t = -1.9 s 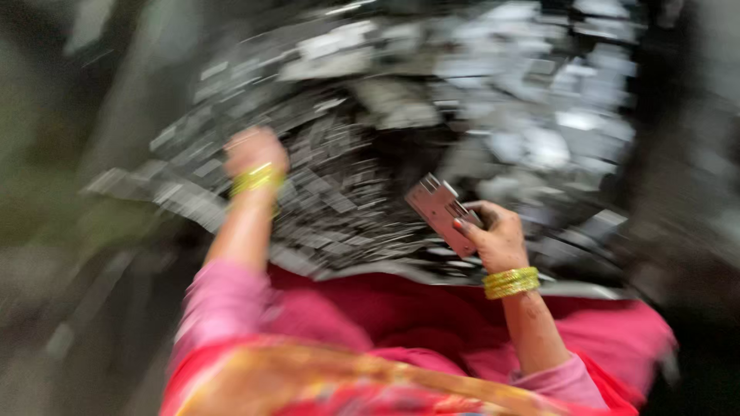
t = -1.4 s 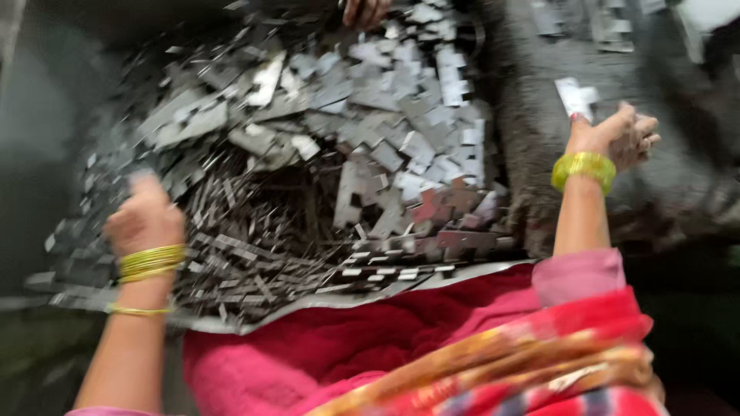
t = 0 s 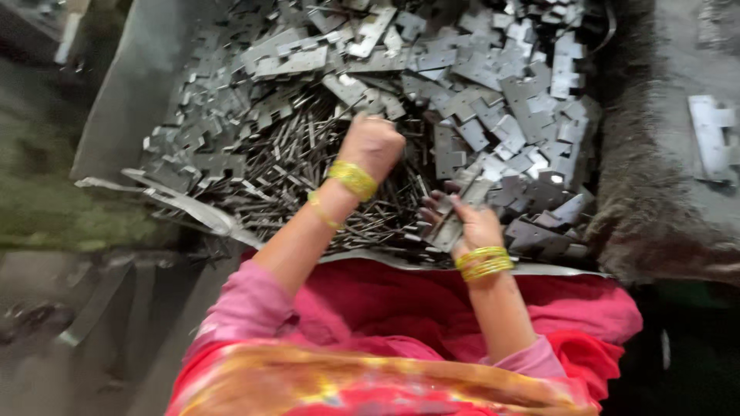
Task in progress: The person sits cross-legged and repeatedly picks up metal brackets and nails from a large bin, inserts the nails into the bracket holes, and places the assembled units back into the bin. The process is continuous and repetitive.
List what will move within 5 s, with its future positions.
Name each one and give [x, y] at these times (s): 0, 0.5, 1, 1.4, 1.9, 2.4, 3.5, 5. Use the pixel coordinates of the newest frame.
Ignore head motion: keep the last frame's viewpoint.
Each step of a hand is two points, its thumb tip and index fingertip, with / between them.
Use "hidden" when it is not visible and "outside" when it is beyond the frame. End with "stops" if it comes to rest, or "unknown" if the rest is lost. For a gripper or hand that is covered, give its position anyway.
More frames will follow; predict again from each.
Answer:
steel hinge: [459, 209] [364, 213] [382, 165] [680, 111] [693, 118] [708, 127] stops
steel hinge: hidden hidden hidden hidden [402, 156] [491, 165] [347, 202] [421, 233]
left hand: [397, 149]/[400, 144] [369, 225]/[357, 217] [249, 164]/[229, 170] [222, 154]/[217, 158] [341, 246]/[345, 225] [422, 167]/[412, 169] [336, 226]/[337, 221] [398, 248]/[411, 238]
right hand: [459, 192]/[453, 184] [376, 194]/[373, 188] [410, 189]/[418, 181] [667, 124]/[687, 128] [384, 164]/[377, 161] [483, 151]/[477, 144] [348, 191]/[355, 176] [442, 200]/[423, 194]

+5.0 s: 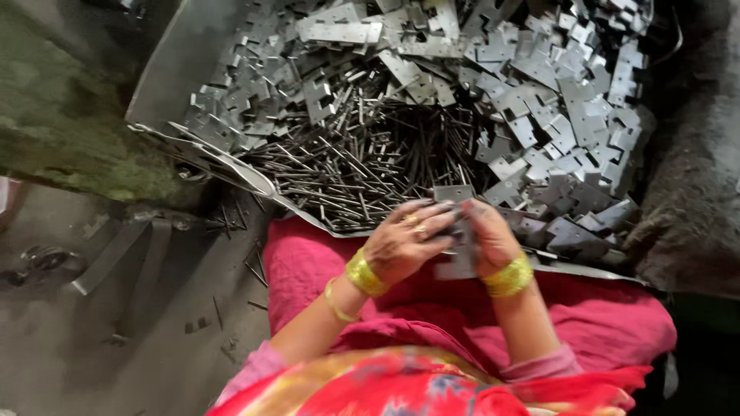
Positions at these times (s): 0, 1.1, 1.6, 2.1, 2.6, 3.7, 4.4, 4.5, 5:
steel hinge: [454, 231] [574, 168] [470, 196] [445, 207] [426, 207] [555, 175] [717, 168] outside outside
steel hinge: hidden hidden hidden hidden hidden hidden [382, 147] [415, 171] [445, 182]
notched steel hinge leaf: hidden hidden hidden [397, 165] [412, 178] hidden hidden hidden hidden
left hand: [434, 243]/[450, 234] [483, 161]/[472, 146] [381, 152]/[374, 153] [387, 183]/[365, 171] [391, 180]/[383, 163] [299, 134]/[292, 134] [376, 150]/[378, 137] [419, 162]/[416, 153] [430, 199]/[441, 192]
right hand: [476, 201]/[455, 194] [575, 143]/[560, 151] [475, 180]/[469, 172] [448, 196]/[443, 184] [452, 178]/[426, 175] [565, 191]/[574, 188] [664, 137]/[729, 128] [514, 186]/[543, 155] [473, 163]/[440, 177]

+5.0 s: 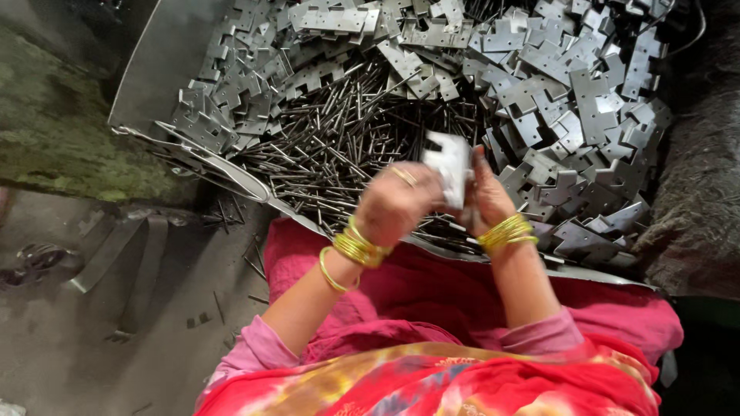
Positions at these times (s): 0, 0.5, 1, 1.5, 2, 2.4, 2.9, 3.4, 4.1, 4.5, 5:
steel hinge: [447, 170] [421, 152] [727, 178] outside outside outside outside outside hidden hidden hidden
steel hinge: hidden hidden hidden [444, 196] [426, 206] [462, 208] outside outside hidden hidden hidden
notched steel hinge leaf: hidden hidden [492, 160] [371, 170] [403, 183] hidden hidden hidden hidden hidden hidden
left hand: [433, 192]/[445, 184] [377, 171]/[379, 163] [470, 180]/[461, 177] [360, 190]/[339, 176] [392, 185]/[385, 175] [443, 229]/[440, 220] [549, 238]/[559, 224] [562, 295]/[567, 289] [342, 246]/[334, 237] [295, 186]/[290, 191] [214, 144]/[212, 152]
right hand: [479, 151]/[443, 166] [434, 174]/[442, 170] [695, 178]/[714, 176] [435, 185]/[432, 179] [440, 183]/[425, 182] [462, 200]/[471, 183] outside outside [502, 198]/[516, 185] [451, 204]/[458, 187] [432, 188]/[438, 173]

